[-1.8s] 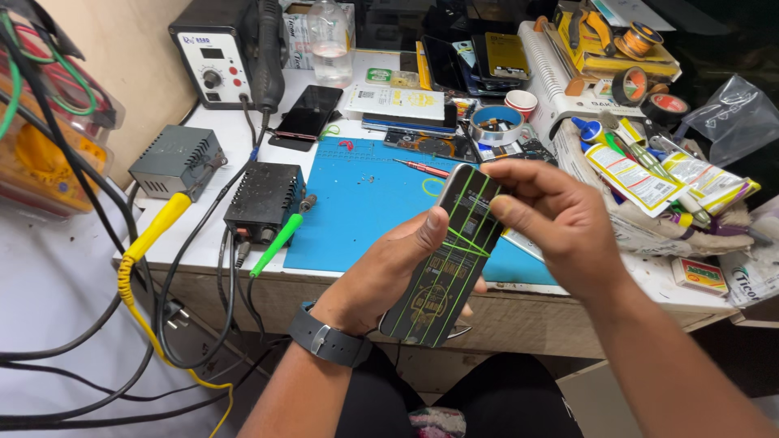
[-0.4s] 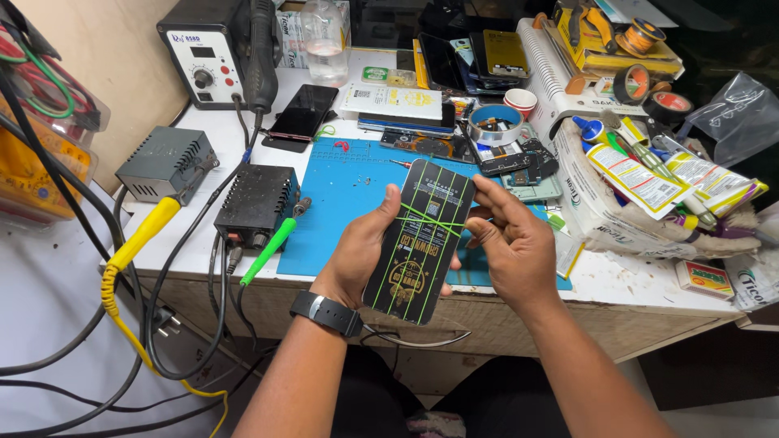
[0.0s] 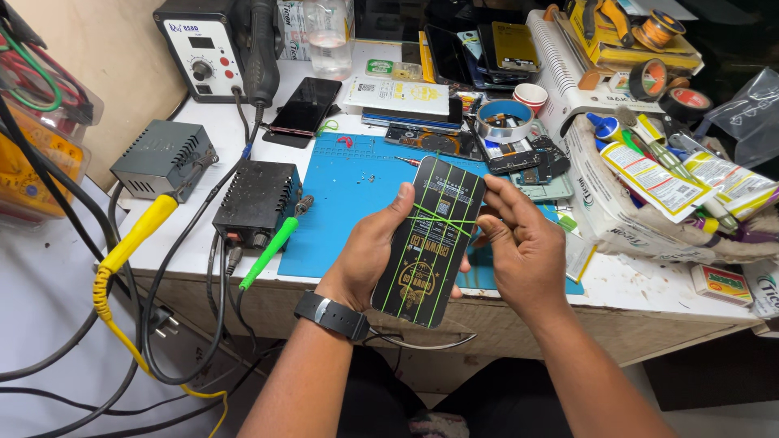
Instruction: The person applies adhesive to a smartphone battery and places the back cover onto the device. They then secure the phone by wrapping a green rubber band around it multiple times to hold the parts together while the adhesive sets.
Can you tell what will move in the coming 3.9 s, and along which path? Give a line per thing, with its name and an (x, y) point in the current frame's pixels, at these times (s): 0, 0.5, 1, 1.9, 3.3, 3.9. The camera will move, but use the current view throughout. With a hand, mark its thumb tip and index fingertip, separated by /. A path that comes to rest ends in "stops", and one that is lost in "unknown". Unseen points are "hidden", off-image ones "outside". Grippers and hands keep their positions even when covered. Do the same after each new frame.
black smartphone with gold-printed screen film: (428, 242) (424, 231) (385, 212) (386, 215) (408, 237) (414, 248)
green rubber band: (441, 221) (431, 209) (377, 188) (378, 190) (413, 214) (419, 227)
green rubber band: (329, 125) (329, 125) (329, 125) (326, 115) (460, 216) (493, 219)
left hand: (403, 180)/(467, 204) (388, 176)/(454, 185) (321, 184)/(404, 171) (319, 188)/(400, 169) (369, 190)/(440, 200) (376, 200)/(446, 210)
right hand: (484, 214)/(488, 175) (488, 190)/(483, 164) (366, 133)/(347, 125) (348, 134)/(333, 119) (480, 203)/(460, 203) (508, 228)/(511, 196)

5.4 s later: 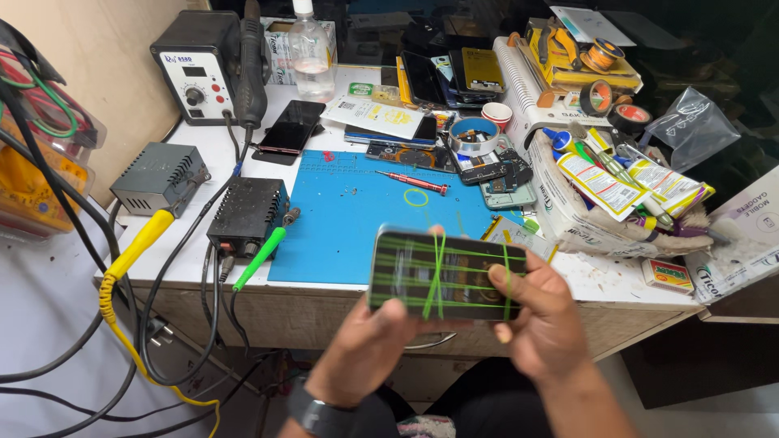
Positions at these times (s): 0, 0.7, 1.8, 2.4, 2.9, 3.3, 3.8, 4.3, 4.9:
black smartphone with gold-printed screen film: (447, 277) (455, 318) (407, 308) (426, 312) (457, 339) (452, 331) (436, 322) (427, 336) (426, 341)
green rubber band: (436, 275) (454, 353) (408, 339) (428, 341) (430, 368) (432, 387) (440, 354) (429, 356) (425, 361)
green rubber band: (506, 275) (481, 279) (501, 311) (472, 291) (464, 309) (457, 312) (440, 300) (431, 303) (437, 307)
left hand: (392, 304)/(428, 240) (453, 314)/(490, 286) (353, 283)/(437, 268) (379, 308)/(468, 289) (472, 360)/(480, 348) (457, 338)/(476, 288) (442, 315)/(439, 283) (407, 294)/(448, 300) (403, 293)/(449, 315)
right hand: (498, 265)/(487, 258) (504, 278)/(493, 234) (758, 339)/(727, 319) (537, 261)/(478, 226) (469, 339)/(436, 295) (509, 247)/(488, 237) (481, 300)/(482, 280) (446, 306)/(446, 294) (461, 315)/(459, 314)

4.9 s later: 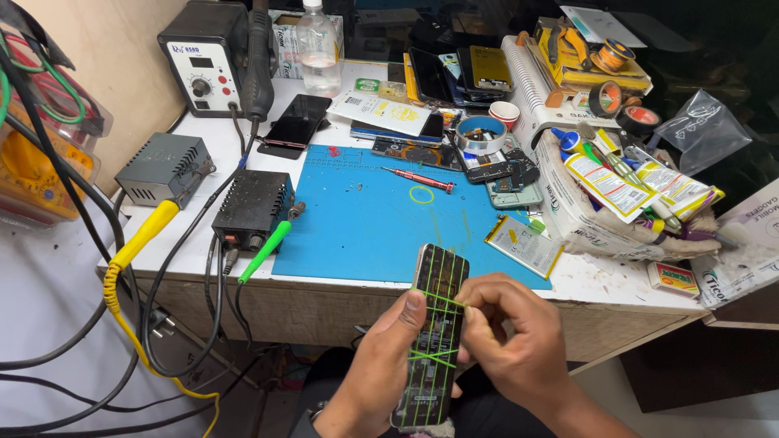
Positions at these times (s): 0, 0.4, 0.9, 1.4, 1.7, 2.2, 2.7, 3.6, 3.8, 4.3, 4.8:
black smartphone with gold-printed screen film: (432, 338) (404, 344) (444, 343) (475, 376) (505, 396) (468, 377) (444, 365) (441, 368) (444, 369) (445, 372) (453, 376)
green rubber band: (431, 358) (400, 374) (440, 389) (456, 423) (452, 425) (447, 428) (426, 420) (411, 427) (413, 427) (405, 431) (404, 428)
green rubber band: (443, 304) (451, 318) (529, 318) (513, 352) (494, 360) (477, 356) (446, 343) (444, 349) (447, 350) (449, 353) (457, 358)
left hand: (410, 289)/(455, 312) (362, 304)/(424, 299) (390, 316)/(464, 284) (430, 377)/(499, 347) (474, 409)/(506, 402) (429, 368)/(484, 335) (378, 346)/(457, 307) (370, 352)/(451, 325) (374, 350)/(458, 324) (376, 348)/(462, 337) (385, 353)/(471, 339)
right hand: (468, 313)/(465, 312) (531, 337)/(544, 347) (642, 377)/(698, 304) (565, 302)/(493, 273) (515, 436)/(463, 353) (534, 321)/(503, 298) (539, 335)/(519, 295) (511, 361)/(496, 295) (509, 360)/(494, 296) (506, 355)/(497, 299) (526, 327)/(506, 302)

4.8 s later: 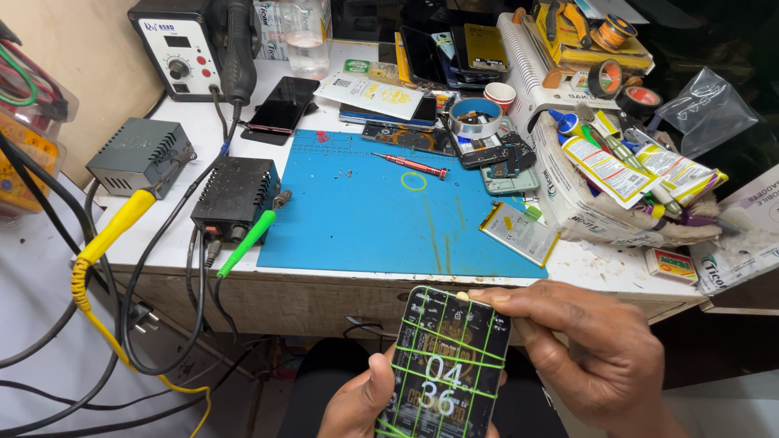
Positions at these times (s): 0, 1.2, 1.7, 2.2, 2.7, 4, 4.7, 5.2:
black smartphone with gold-printed screen film: (446, 375) (374, 217) (382, 221) (374, 214) (372, 218) (406, 196) (369, 181) (369, 187)
green rubber band: (394, 430) (375, 236) (381, 239) (372, 232) (371, 235) (393, 203) (350, 168) (353, 174)
green rubber band: (450, 355) (384, 187) (391, 193) (384, 189) (382, 192) (429, 182) (394, 200) (394, 212)
left hand: (374, 352)/(465, 335) (353, 176)/(398, 192) (364, 176)/(408, 192) (358, 170)/(401, 182) (358, 174)/(399, 187) (318, 162)/(399, 171) (368, 189)/(370, 177) (368, 194)/(367, 176)
right hand: (523, 323)/(502, 297) (660, 237)/(659, 223) (653, 205)/(650, 205) (588, 266)/(582, 280) (528, 197)/(509, 203) (465, 178)/(453, 171) (408, 208)/(405, 174) (462, 184)/(453, 185)

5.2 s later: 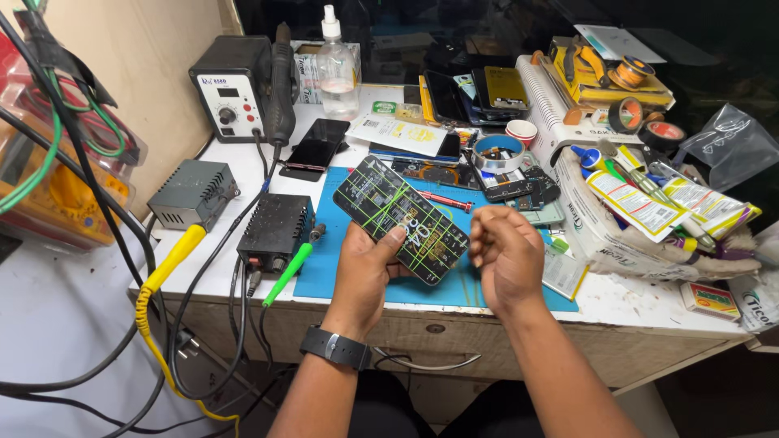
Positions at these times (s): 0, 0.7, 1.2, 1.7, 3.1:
black smartphone with gold-printed screen film: (400, 219) (414, 240) (423, 249) (405, 239) (403, 240)
green rubber band: (386, 207) (404, 216) (421, 225) (397, 215) (397, 214)
green rubber band: (424, 242) (423, 265) (425, 275) (412, 268) (411, 268)
left hand: (400, 226)/(399, 208) (401, 227)/(410, 219) (411, 231)/(422, 226) (385, 225)/(401, 216) (385, 225)/(399, 213)
right hand: (488, 216)/(479, 216) (477, 218)/(473, 209) (477, 218)/(471, 207) (508, 217)/(502, 219) (456, 227)/(449, 229)

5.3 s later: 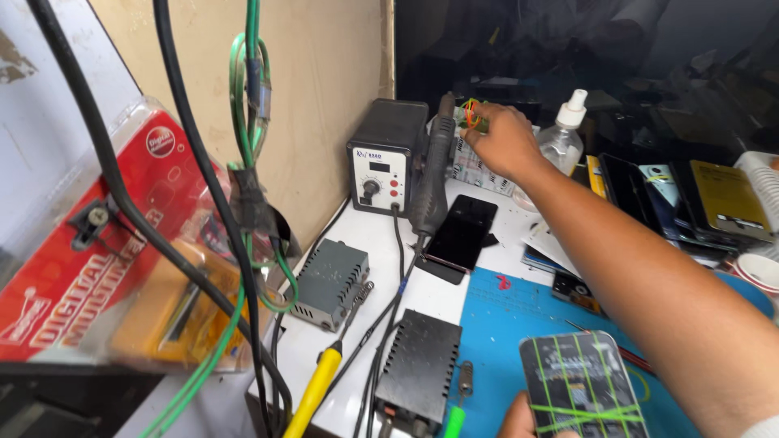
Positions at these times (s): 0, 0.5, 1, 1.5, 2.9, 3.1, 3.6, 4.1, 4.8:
black smartphone with gold-printed screen film: (587, 402) (568, 430) (545, 414) outside outside outside outside outside outside
green rubber band: (589, 415) (551, 388) (538, 383) (590, 431) outside outside outside outside outside
bunch of orange and red rubber bands: (470, 114) (568, 289) (623, 372) (623, 372) (623, 372) (623, 372) (623, 372) (623, 372) hidden
left hand: (579, 436)/(578, 392) (537, 411)/(548, 385) (521, 397)/(537, 380) outside/(606, 428) outside outside outside outside outside
right hand: (465, 132)/(476, 105) (604, 286)/(576, 275) (690, 362)/(668, 343) (647, 437)/(629, 384) outside outside outside outside unknown

